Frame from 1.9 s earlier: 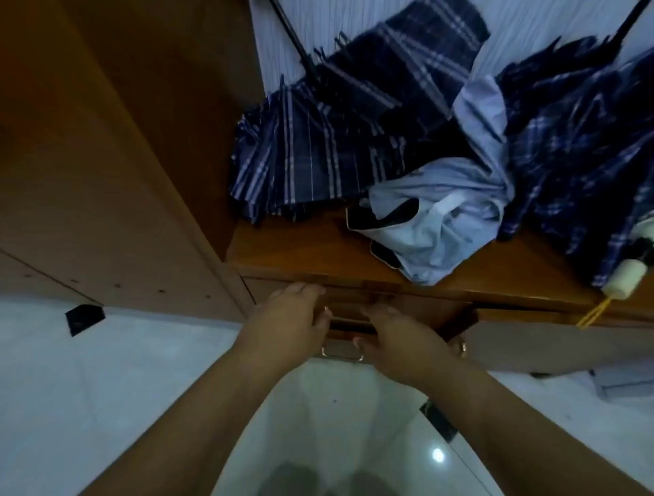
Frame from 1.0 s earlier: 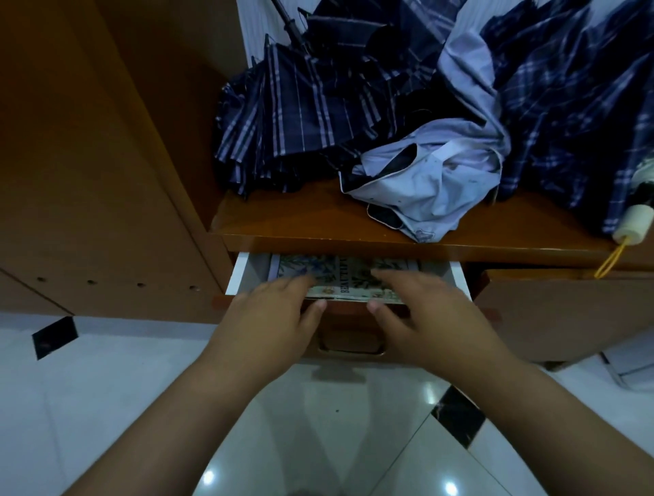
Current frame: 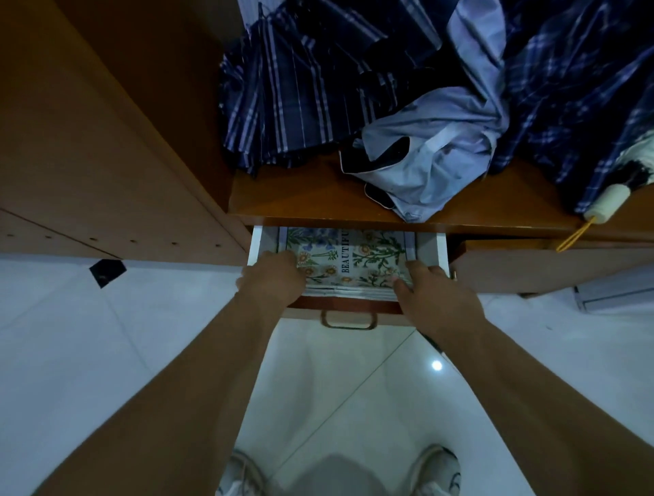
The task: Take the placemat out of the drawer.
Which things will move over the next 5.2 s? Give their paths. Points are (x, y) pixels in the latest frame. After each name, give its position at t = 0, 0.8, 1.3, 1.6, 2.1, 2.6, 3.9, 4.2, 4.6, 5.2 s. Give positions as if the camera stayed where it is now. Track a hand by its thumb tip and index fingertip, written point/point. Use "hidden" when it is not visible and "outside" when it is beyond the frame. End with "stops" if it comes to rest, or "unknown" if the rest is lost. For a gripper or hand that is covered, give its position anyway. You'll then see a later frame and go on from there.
stack of blue wildflower placemats: (345, 260) (349, 257) (350, 256) (347, 255) (348, 271) (354, 305) hidden hidden hidden hidden
left hand: (300, 269)/(288, 273) (309, 256)/(297, 267) (295, 270)/(291, 246) (296, 249)/(301, 244) (280, 293)/(297, 265) (273, 296)/(287, 292) unknown
right hand: (396, 276)/(408, 265) (400, 277)/(402, 265) (411, 278)/(417, 262) (402, 275)/(411, 269) (436, 284)/(429, 291) (446, 326)/(427, 304) unknown

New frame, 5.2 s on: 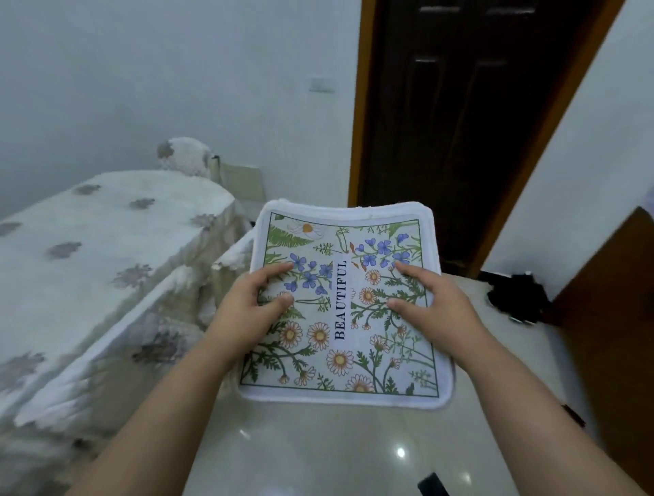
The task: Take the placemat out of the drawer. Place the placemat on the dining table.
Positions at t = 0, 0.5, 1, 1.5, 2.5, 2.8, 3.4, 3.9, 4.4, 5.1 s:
stack of blue wildflower placemats: (342, 302) (220, 269) (119, 309) (47, 263) (52, 229) (53, 232) (54, 239) (50, 241) (50, 241) hidden
left hand: (293, 296)/(292, 264) (172, 287)/(158, 264) (67, 349)/(43, 328) outside (25, 245)/(8, 239) (28, 244)/(7, 240) (42, 254)/(14, 254) (45, 218)/(32, 213) (136, 207)/(142, 201) (429, 292)/(455, 273)
right hand: (389, 300)/(397, 260) (254, 250)/(246, 223) (151, 280)/(135, 259) (85, 240)/(73, 219) (72, 216)/(63, 206) (69, 220)/(62, 211) (81, 233)/(81, 225) (84, 196)/(88, 185) (177, 191)/(194, 179) (515, 397)/(596, 403)

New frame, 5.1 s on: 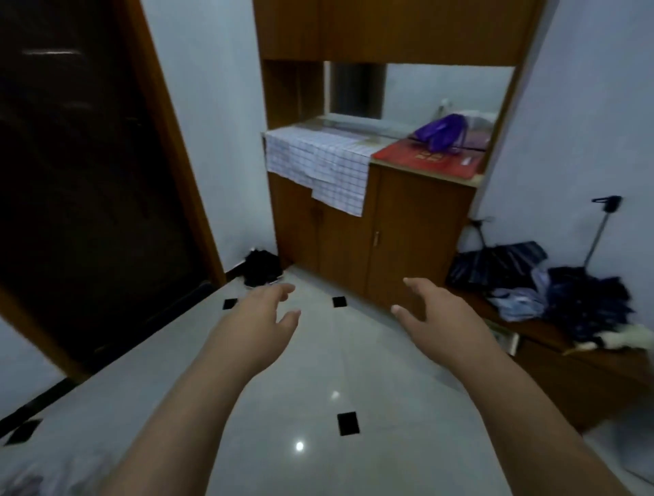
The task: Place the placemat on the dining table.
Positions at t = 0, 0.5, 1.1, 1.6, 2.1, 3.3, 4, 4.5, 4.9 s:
white rose print placemat: (500, 337) (500, 337) (500, 337) (500, 337) (500, 337) (492, 316) (551, 227) (565, 202) (568, 203)
left hand: (300, 304)/(294, 277) (497, 290)/(489, 272) (505, 257)/(504, 249) (502, 272)/(499, 270) (480, 305)/(475, 302) (484, 302)/(485, 303) (535, 215)/(546, 209) (536, 193)/(543, 185) (532, 191)/(541, 182)
right hand: (393, 303)/(405, 271) (605, 315)/(622, 297) (564, 271)/(581, 263) (545, 280)/(549, 279) (509, 312)/(509, 312) (509, 315)/(507, 316) (574, 244)/(570, 248) (598, 216)/(602, 201) (608, 204)/(611, 193)

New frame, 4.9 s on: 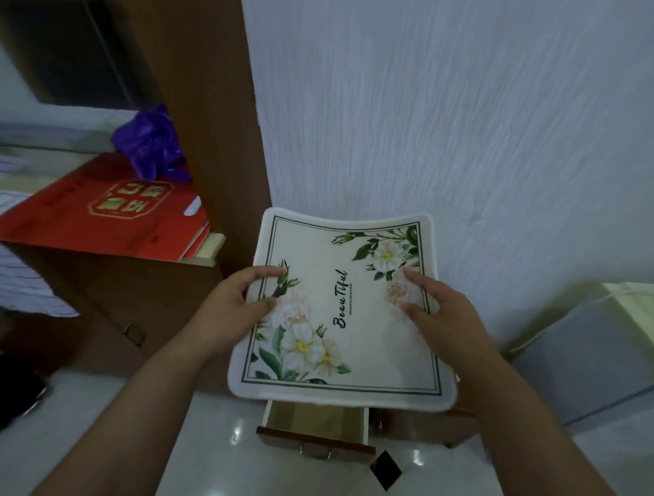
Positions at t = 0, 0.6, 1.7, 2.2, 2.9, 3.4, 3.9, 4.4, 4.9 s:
white rose print placemat: (342, 305) (158, 452) hidden hidden hidden hidden hidden hidden hidden
left hand: (272, 297)/(285, 272) outside/(44, 469) unknown
right hand: (405, 299)/(405, 268) (236, 371)/(212, 341) unknown

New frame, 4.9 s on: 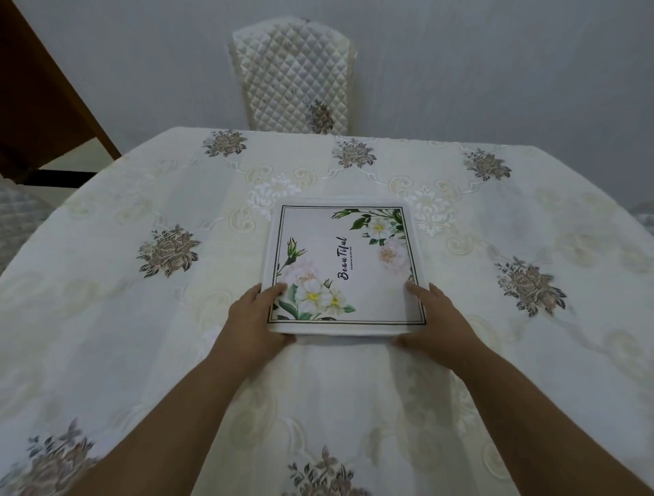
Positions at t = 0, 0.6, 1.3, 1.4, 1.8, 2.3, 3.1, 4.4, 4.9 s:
white rose print placemat: (344, 263) (341, 264) (483, 376) outside hidden hidden hidden outside outside
left hand: (297, 338)/(282, 283) (277, 287)/(276, 276) (357, 412)/(384, 387) outside unknown
right hand: (390, 339)/(410, 279) (402, 280)/(400, 262) outside outside unknown

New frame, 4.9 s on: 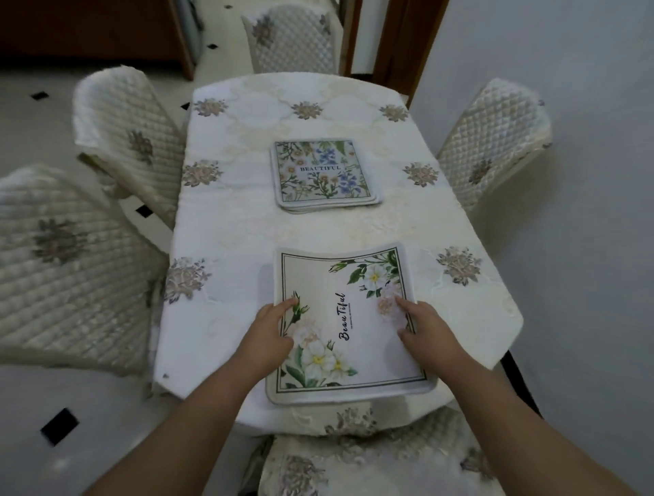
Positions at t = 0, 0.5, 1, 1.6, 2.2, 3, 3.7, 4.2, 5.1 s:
left hand: (284, 336)/(296, 296) (301, 346)/(302, 308) (333, 354)/(324, 322) (318, 366)/(299, 339) (325, 296)/(303, 270) (274, 350)/(276, 326) (88, 292)/(108, 271) (211, 216)/(221, 192) (283, 196)/(284, 190)
right hand: (401, 327)/(398, 295) (408, 334)/(404, 306) (384, 350)/(379, 316) (401, 362)/(407, 333) (361, 288)/(373, 265) (357, 322)/(357, 309) (214, 326)/(235, 307) (272, 237)/(285, 228) (302, 217)/(314, 209)

